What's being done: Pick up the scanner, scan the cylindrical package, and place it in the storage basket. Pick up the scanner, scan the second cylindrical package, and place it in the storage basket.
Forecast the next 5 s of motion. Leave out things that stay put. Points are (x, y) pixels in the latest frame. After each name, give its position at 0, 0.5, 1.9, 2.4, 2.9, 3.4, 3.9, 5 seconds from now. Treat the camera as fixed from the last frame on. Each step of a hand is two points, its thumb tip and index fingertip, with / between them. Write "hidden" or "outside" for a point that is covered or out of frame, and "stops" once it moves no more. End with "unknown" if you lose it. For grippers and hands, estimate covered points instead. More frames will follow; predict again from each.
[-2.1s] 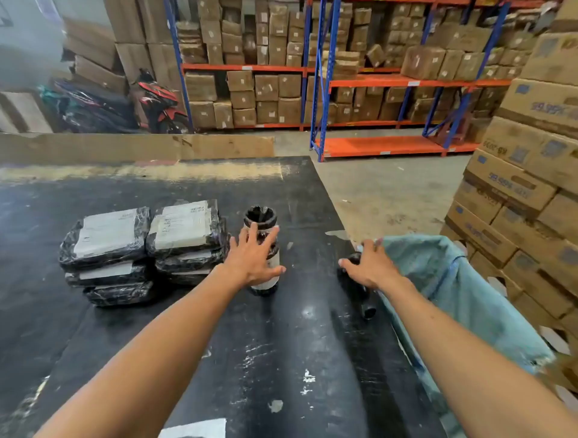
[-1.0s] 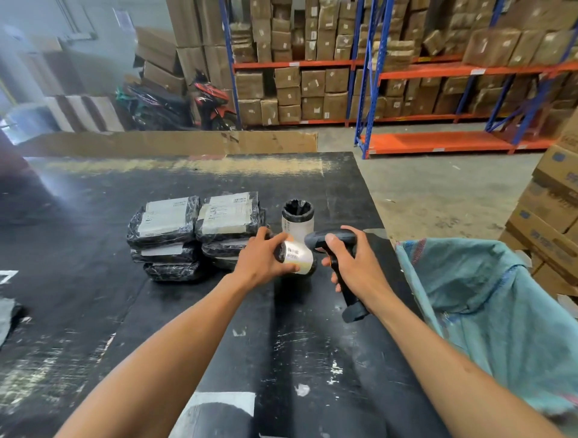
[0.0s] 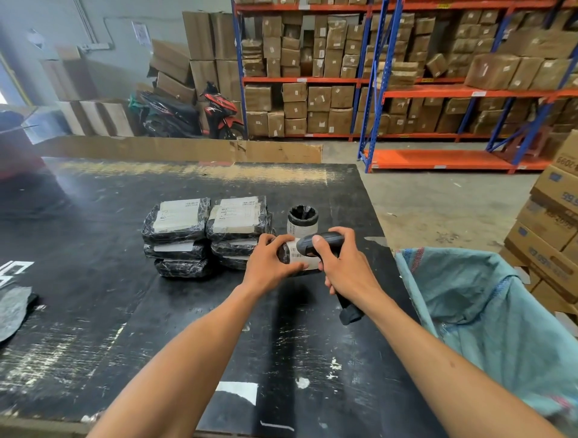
black handheld barcode scanner: (336, 269) (340, 277) (308, 300) (308, 300) (308, 300) (308, 300) (308, 300) (339, 270)
black cylindrical package with white label: (300, 255) (285, 234) (460, 268) (454, 318) (448, 328) stops
left hand: (306, 264)/(294, 239) (290, 243)/(275, 222) (433, 277)/(422, 247) (415, 262)/(396, 245) (411, 266)/(397, 247) (413, 267)/(397, 249) (387, 247)/(380, 230) (305, 220)/(315, 208)
right hand: (316, 236)/(328, 231) (321, 244)/(337, 239) (456, 256)/(475, 256) (446, 315)/(464, 311) (442, 327)/(459, 322) (447, 323)/(464, 314) (432, 270)/(450, 263) (325, 261)/(327, 256)

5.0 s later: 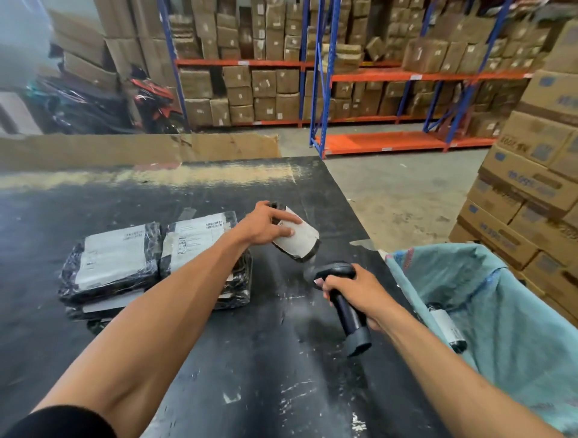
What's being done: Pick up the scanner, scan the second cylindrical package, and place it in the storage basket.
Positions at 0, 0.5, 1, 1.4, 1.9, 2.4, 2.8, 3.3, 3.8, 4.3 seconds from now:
black handheld barcode scanner: (346, 303) (357, 252) (351, 256) (347, 264) (299, 342) stops
black cylindrical package with white label: (293, 233) (309, 232) (306, 231) (301, 229) (275, 208) (314, 217) (452, 231) (476, 320) (466, 360) (462, 367)
left hand: (291, 238)/(302, 222) (306, 250)/(308, 214) (307, 248)/(306, 212) (305, 246)/(302, 210) (277, 229)/(268, 189) (315, 239)/(295, 197) (429, 287)/(428, 238) (423, 277)/(396, 257) (405, 279)/(388, 257) (404, 280)/(388, 258)
right hand: (325, 291)/(324, 282) (332, 220)/(345, 207) (326, 220)/(340, 208) (321, 229)/(336, 217) (272, 304)/(294, 295) (326, 246)/(343, 236) (432, 227)/(461, 220) (470, 325)/(483, 307) (460, 369)/(479, 350) (455, 377)/(476, 355)

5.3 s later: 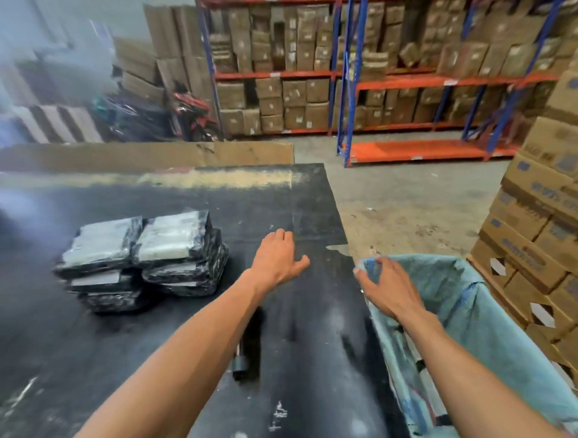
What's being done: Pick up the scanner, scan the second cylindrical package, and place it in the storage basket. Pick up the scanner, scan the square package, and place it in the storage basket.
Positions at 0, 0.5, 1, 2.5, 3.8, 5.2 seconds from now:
black handheld barcode scanner: (241, 352) (241, 352) (233, 306) (180, 262) (204, 349) (207, 335)
square black-wrapped package with white label: (173, 237) (173, 237) (193, 237) (189, 253) (153, 239) (404, 327)
left hand: (305, 255)/(287, 244) (173, 231)/(156, 231) (174, 240)/(161, 234) (178, 266)/(149, 223) (146, 250)/(104, 214) (373, 271)/(357, 250)
right hand: (355, 268)/(377, 261) (214, 299)/(250, 282) (226, 290)/(243, 270) (168, 221)/(195, 211) (185, 309)/(218, 295) (410, 321)/(419, 299)

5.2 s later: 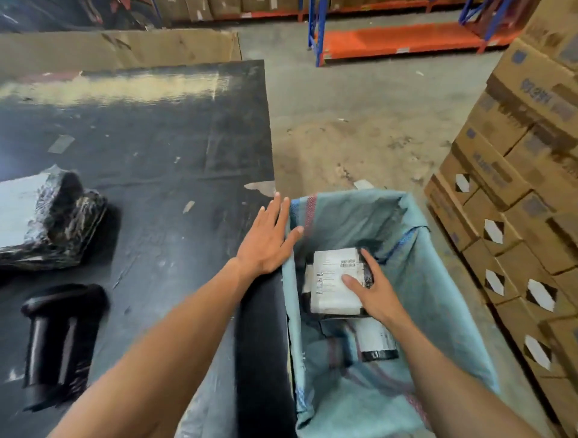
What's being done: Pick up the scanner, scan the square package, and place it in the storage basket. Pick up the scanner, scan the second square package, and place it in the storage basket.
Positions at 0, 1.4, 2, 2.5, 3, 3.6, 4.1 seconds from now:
black handheld barcode scanner: (50, 336) (50, 336) (50, 336) (50, 336) (45, 352) (61, 310) outside
square black-wrapped package with white label: (338, 282) (315, 292) (313, 299) hidden hidden hidden hidden
square black-wrapped package with white label: (32, 212) (32, 212) (32, 212) (32, 212) (32, 212) (55, 228) (36, 244)
left hand: (298, 226)/(282, 198) (294, 230)/(281, 202) (287, 238)/(275, 211) (60, 181)/(42, 165) (9, 216)/outside (43, 238)/outside (29, 262)/outside
right hand: (342, 278)/(358, 250) (301, 296)/(307, 277) (323, 270)/(341, 249) (100, 230)/(174, 202) (25, 325)/(90, 276) (71, 280)/(92, 253) outside/(12, 216)

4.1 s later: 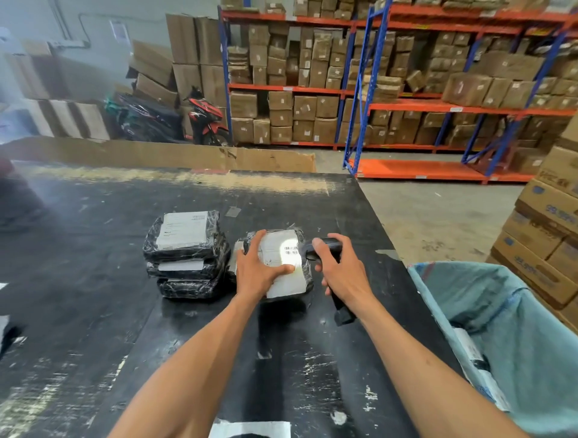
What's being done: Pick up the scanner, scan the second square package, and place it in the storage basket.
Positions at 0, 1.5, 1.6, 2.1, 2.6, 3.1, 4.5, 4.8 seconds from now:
black handheld barcode scanner: (334, 274) (319, 276) (313, 282) (287, 328) (284, 320) stops
square black-wrapped package with white label: (275, 263) (253, 237) (246, 229) (228, 226) (271, 233) (410, 257) (458, 393) (454, 393)
left hand: (297, 268)/(269, 232) (273, 241)/(240, 205) (263, 231)/(228, 197) (248, 228)/(206, 195) (286, 237)/(255, 200) (402, 230)/(380, 213) (441, 297)/(418, 273) (441, 297)/(418, 273)
right hand: (315, 241)/(324, 235) (302, 240)/(312, 235) (292, 246)/(303, 242) (265, 289)/(287, 289) (308, 241)/(322, 221) (409, 269)/(423, 230) (435, 425)/(424, 381) (428, 427)/(424, 385)

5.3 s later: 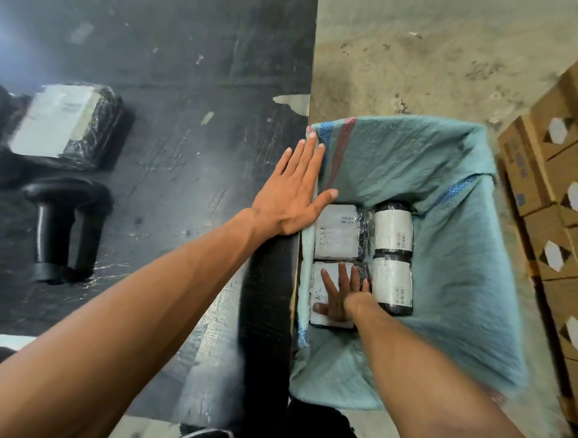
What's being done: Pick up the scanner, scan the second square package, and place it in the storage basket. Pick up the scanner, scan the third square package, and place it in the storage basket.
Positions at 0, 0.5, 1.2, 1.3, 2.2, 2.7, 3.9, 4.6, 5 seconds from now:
black handheld barcode scanner: (56, 222) (56, 222) (56, 222) (56, 222) (31, 159) outside outside (34, 234) (22, 245)
square black-wrapped package with white label: (65, 124) (65, 124) (65, 124) (65, 124) (36, 142) (3, 135) outside outside outside
left hand: (333, 187)/(317, 143) (331, 183)/(318, 144) (58, 102)/(33, 91) (63, 113)/(31, 97) (40, 144)/outside (15, 137)/outside outside outside outside
right hand: (314, 305)/(325, 272) (354, 217)/(367, 216) (7, 155)/(86, 121) outside/(79, 140) (10, 133)/(25, 95) outside outside outside/(42, 179) outside/(39, 166)

